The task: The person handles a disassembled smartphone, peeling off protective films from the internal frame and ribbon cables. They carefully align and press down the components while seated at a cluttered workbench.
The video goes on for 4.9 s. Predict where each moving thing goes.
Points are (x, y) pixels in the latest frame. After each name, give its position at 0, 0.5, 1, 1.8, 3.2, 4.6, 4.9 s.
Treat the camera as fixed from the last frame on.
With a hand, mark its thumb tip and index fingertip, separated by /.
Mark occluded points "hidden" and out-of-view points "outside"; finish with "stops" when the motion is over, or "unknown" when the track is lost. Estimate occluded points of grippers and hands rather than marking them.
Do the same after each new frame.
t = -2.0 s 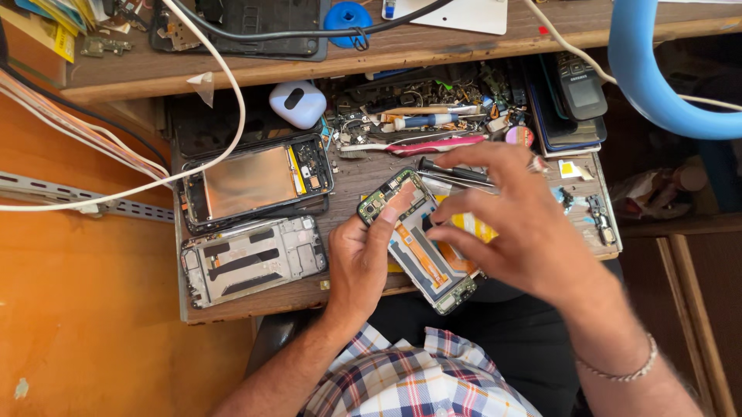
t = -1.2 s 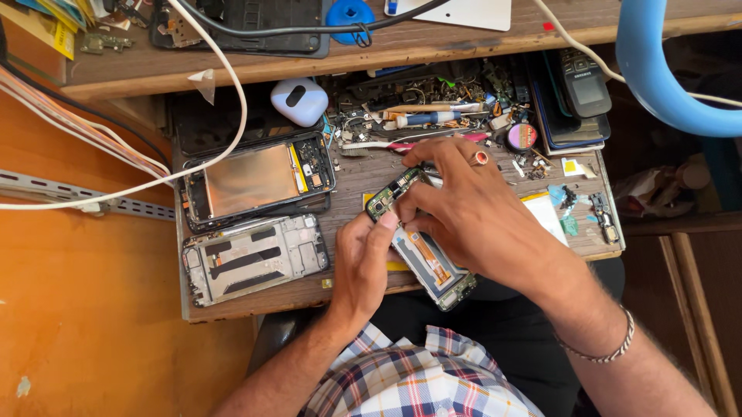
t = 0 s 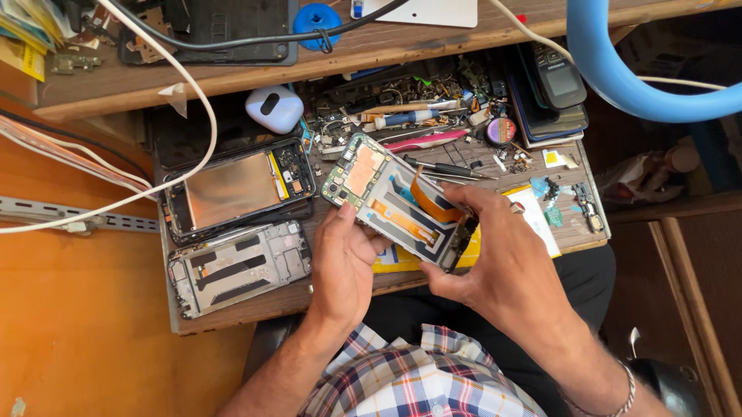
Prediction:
smartphone frame with green circuit board and orange ribbon cable: (398, 203) (391, 188) (337, 97) (451, 189) (438, 204) (410, 254) (412, 257)
yellow-backed replacement screen: (377, 229) (368, 221) (399, 224) (246, 199) (229, 184) stops
left hand: (342, 207)/(372, 183) (309, 202)/(383, 181) (327, 218)/(372, 195) (172, 238)/(204, 196) (123, 254)/(207, 224) (416, 257)/(432, 237) (435, 275)/(447, 247)
right hand: (429, 269)/(459, 190) (422, 255)/(457, 175) (385, 194)/(435, 85) (481, 256)/(528, 186) (470, 264)/(506, 201) (476, 264)/(459, 236) (484, 278)/(457, 276)

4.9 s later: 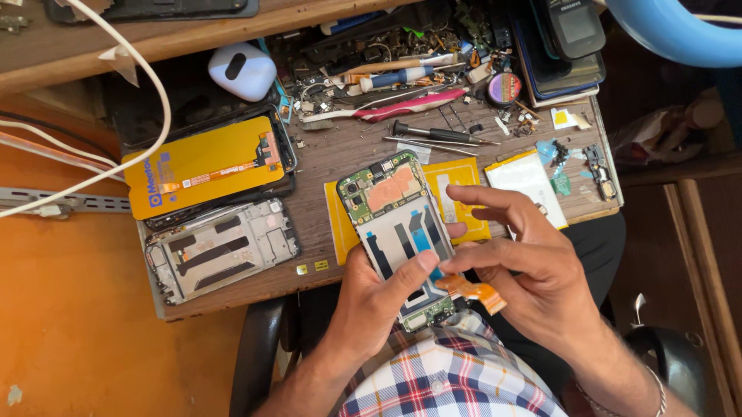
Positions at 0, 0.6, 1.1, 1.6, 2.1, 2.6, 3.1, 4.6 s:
smartphone frame with green circuit board and orange ribbon cable: (401, 239) (412, 240) (400, 221) (352, 202) (344, 171) (349, 168) (410, 169) (424, 147)
left hand: (426, 257)/(439, 227) (427, 259)/(437, 235) (402, 224)/(431, 197) (386, 249)/(378, 207) (372, 242)/(371, 210) (368, 265)/(368, 212) (424, 269)/(421, 211) (422, 246)/(429, 191)
right hand: (478, 260)/(449, 259) (469, 236)/(473, 215) (480, 271)/(474, 234) (445, 279)/(438, 269) (438, 254)/(422, 246) (436, 259)/(420, 238) (456, 253)/(446, 240) (450, 247)/(442, 234)

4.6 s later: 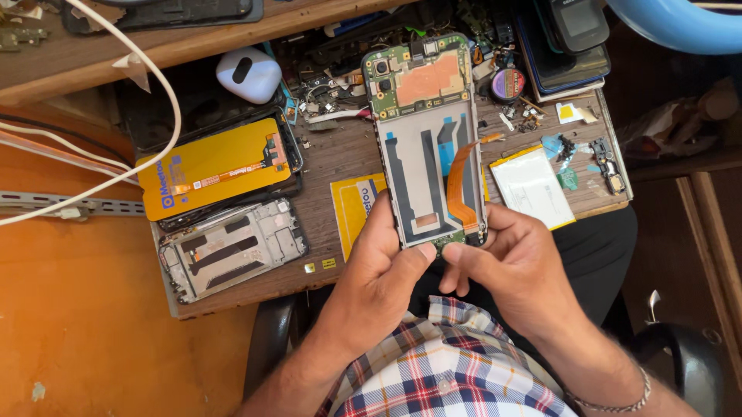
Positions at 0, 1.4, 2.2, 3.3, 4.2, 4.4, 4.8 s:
smartphone frame with green circuit board and orange ribbon cable: (427, 148) (430, 144) (412, 151) (419, 166) (404, 163) (397, 166) (419, 183)
left hand: (425, 246)/(432, 192) (439, 251)/(440, 206) (408, 243)/(427, 183) (392, 236)/(430, 181) (409, 215)/(411, 164) (416, 212)/(402, 158) (420, 230)/(419, 182)
right hand: (454, 247)/(446, 234) (470, 239)/(453, 237) (502, 224)/(443, 229) (491, 226)/(450, 237) (469, 245)/(441, 238) (460, 250)/(449, 239) (469, 226)/(480, 163)

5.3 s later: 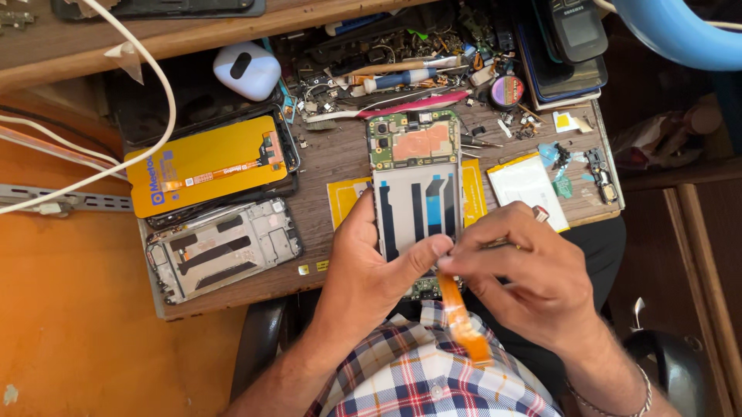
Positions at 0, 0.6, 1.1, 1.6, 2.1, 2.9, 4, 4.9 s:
smartphone frame with green circuit board and orange ribbon cable: (417, 203) (420, 206) (426, 209) (430, 213) (429, 211) (436, 212) (439, 219) (438, 218)
left hand: (441, 238)/(426, 194) (454, 259)/(420, 215) (458, 266)/(424, 219) (460, 269)/(426, 224) (464, 268)/(430, 217) (469, 271)/(434, 218) (469, 275)/(433, 229) (470, 273)/(435, 222)
right hand: (462, 266)/(454, 258) (452, 207)/(465, 182) (453, 207)/(466, 183) (454, 210)/(475, 191) (460, 203)/(476, 188) (466, 207)/(480, 183) (465, 215)/(481, 192) (469, 218)/(479, 196)

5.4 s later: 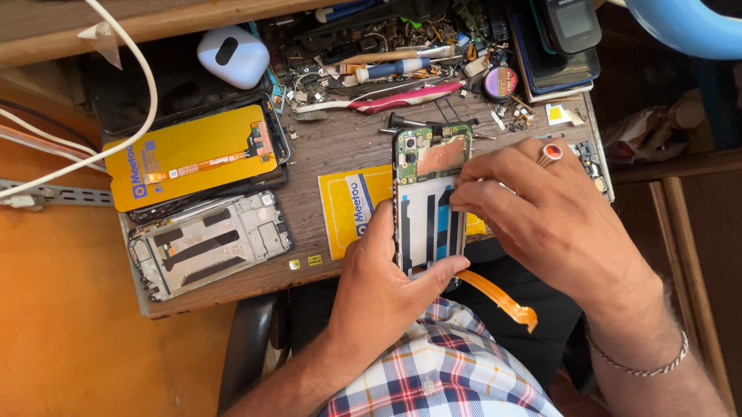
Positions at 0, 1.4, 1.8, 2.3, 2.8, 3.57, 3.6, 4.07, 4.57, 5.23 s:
smartphone frame with green circuit board and orange ribbon cable: (431, 208) (427, 203) (445, 211) (444, 204) (443, 203) (440, 203) (440, 203) (413, 204) (374, 190) (385, 212)
clear protective film: hidden (433, 251) (454, 258) (469, 262) (471, 265) (511, 264) (513, 262) (713, 200) hidden hidden
left hand: (464, 262)/(427, 214) (446, 240)/(432, 195) (463, 262)/(435, 187) (462, 288)/(430, 177) (464, 305)/(425, 174) (459, 302)/(418, 173) (458, 303)/(417, 174) (438, 296)/(393, 174) (336, 153)/(373, 139) (391, 212)/(377, 152)
right hand: (480, 213)/(460, 197) (460, 275)/(511, 278) (507, 260)/(540, 255) (527, 254)/(580, 228) (546, 250)/(600, 233) (576, 229)/(636, 207) (581, 227)/(643, 204) outside unknown

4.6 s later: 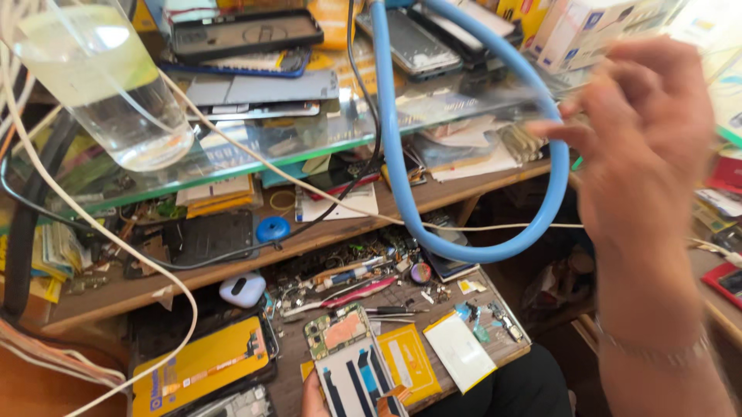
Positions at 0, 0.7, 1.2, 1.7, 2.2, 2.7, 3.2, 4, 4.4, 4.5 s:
smartphone frame with green circuit board and orange ribbon cable: (354, 371) (362, 387) (384, 371) (412, 381) (418, 388) (423, 392) (427, 390) (429, 392) (432, 395) (435, 396)
left hand: (319, 343)/(347, 325) (366, 385)/(349, 336) outside/(362, 356) outside/(381, 369) outside/(388, 370) outside/(393, 376) outside/(395, 374) outside/(396, 376) outside/(400, 382) outside/(402, 381)

